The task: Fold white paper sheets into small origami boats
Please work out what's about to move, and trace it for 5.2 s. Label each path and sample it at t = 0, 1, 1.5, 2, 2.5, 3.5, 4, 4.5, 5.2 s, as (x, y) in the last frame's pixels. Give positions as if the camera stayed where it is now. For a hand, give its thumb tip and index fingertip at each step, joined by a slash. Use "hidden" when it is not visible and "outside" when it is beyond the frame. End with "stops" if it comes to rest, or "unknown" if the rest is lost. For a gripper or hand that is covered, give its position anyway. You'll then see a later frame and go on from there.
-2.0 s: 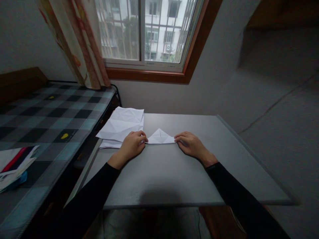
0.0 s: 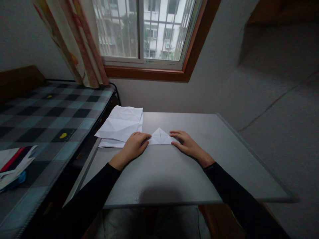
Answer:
white origami paper boat: (160, 138) (159, 137) (158, 136) (155, 136) (152, 137) (156, 138) (155, 140) (155, 140) (156, 143)
left hand: (148, 142)/(151, 139) (149, 144)/(154, 140) (151, 142)/(153, 140) (148, 139)/(150, 138) (151, 139)/(144, 132) (143, 137)/(149, 138) (147, 141)/(150, 142) (148, 147)/(151, 143) (147, 140)/(150, 136)
right hand: (172, 142)/(169, 137) (173, 139)/(169, 136) (170, 145)/(164, 134) (164, 140)/(159, 138) (160, 135)/(158, 132) (168, 137)/(162, 136) (164, 142)/(160, 140) (164, 145)/(161, 142) (164, 139)/(164, 138)

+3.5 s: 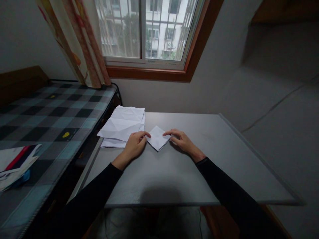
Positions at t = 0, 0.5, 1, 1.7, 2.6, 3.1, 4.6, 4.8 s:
left hand: (144, 137)/(150, 138) (149, 141)/(152, 142) (150, 147)/(153, 143) (149, 140)/(152, 136) stops
right hand: (170, 138)/(163, 136) (166, 142)/(162, 140) (166, 145)/(162, 142) (166, 139)/(166, 138) (164, 140)/(159, 136) (163, 143)/(161, 137) (166, 140)/(163, 134) (167, 140)/(164, 133)

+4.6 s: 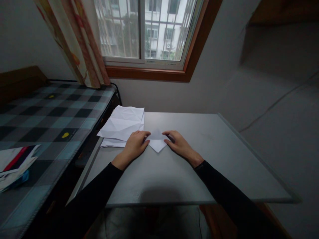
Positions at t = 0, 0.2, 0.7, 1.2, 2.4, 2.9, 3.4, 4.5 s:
left hand: (148, 141)/(150, 135) (149, 141)/(150, 138) (149, 144)/(149, 145) (154, 148)/(155, 145) (151, 144)/(152, 142) (151, 139)/(152, 139) (155, 141)/(153, 139) (154, 143)/(150, 143)
right hand: (166, 140)/(162, 134) (166, 140)/(163, 133) (165, 146)/(162, 146) (161, 146)/(159, 146) (161, 146)/(161, 142) (162, 145)/(161, 140) (162, 142)/(161, 139) (162, 141)/(163, 142)

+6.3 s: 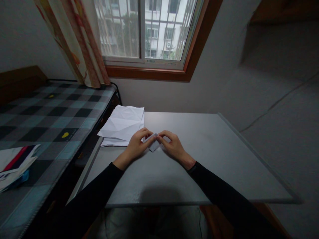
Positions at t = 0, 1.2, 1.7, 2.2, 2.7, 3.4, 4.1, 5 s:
white origami paper boat: (155, 142) (156, 142) (158, 143) (156, 142) (157, 142) (158, 142) (160, 141) (166, 133)
left hand: (156, 137)/(154, 140) (155, 143)/(154, 143) (159, 145)/(155, 144) (152, 137)/(153, 138) (153, 139)/(155, 139) (155, 144)/(154, 145) (155, 146)/(153, 148) (154, 146)/(151, 131)
right hand: (156, 137)/(157, 140) (165, 138)/(166, 136) (164, 138)/(166, 137) (162, 139)/(165, 137) (158, 143)/(160, 140) (159, 142)/(161, 138) (163, 142)/(164, 143) (180, 135)/(182, 139)

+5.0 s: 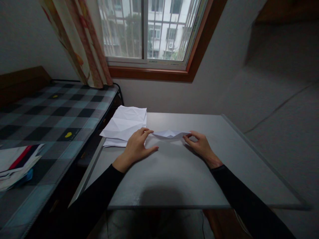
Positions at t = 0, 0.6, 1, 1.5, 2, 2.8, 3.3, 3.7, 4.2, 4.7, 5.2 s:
white origami paper boat: (169, 135) (199, 129) (200, 129) stops
creased white paper sheet: (126, 122) (126, 122) (126, 122) (126, 122) (127, 125) (144, 130) (156, 138) (160, 144) (162, 146) stops
left hand: (157, 147)/(154, 133) (153, 146)/(154, 137) (153, 146)/(154, 137) (147, 138)/(145, 127) (140, 144)/(133, 128) (154, 146)/(159, 139) (166, 152)/(166, 142) (157, 151)/(155, 137) (157, 154)/(156, 138) (144, 171)/(153, 144) (144, 152)/(151, 147)
right hand: (183, 137)/(186, 140) (209, 137)/(211, 137) (207, 138)/(212, 127) (176, 149)/(172, 136) (166, 145)/(163, 133) (174, 134)/(171, 125) (167, 143)/(163, 131) (168, 147)/(163, 135) (167, 147)/(164, 131) (169, 143)/(168, 129) (173, 140)/(169, 130)

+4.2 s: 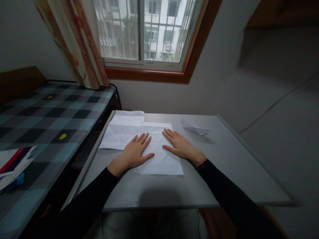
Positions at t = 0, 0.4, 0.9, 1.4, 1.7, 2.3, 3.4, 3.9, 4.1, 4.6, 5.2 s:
creased white paper sheet: (158, 146) (158, 146) (158, 147) (161, 135) (160, 136) (157, 139) (158, 135) (160, 129) (156, 135) stops
left hand: (153, 155)/(152, 138) (140, 172)/(149, 145) (140, 152)/(147, 147) (143, 137)/(140, 141) (143, 140)/(146, 135) (147, 145)/(152, 136) (149, 145)/(150, 145) (147, 139)/(152, 136) (146, 142)/(149, 142) (142, 142)/(146, 141) (146, 144)/(148, 143)
right hand: (163, 147)/(161, 132) (166, 143)/(164, 129) (169, 140)/(165, 131) (179, 131)/(171, 130) (181, 130)/(179, 120) (163, 143)/(162, 131) (165, 150)/(162, 134) (174, 140)/(166, 133) (170, 144)/(162, 138) (170, 146)/(161, 143) (166, 146)/(160, 143)

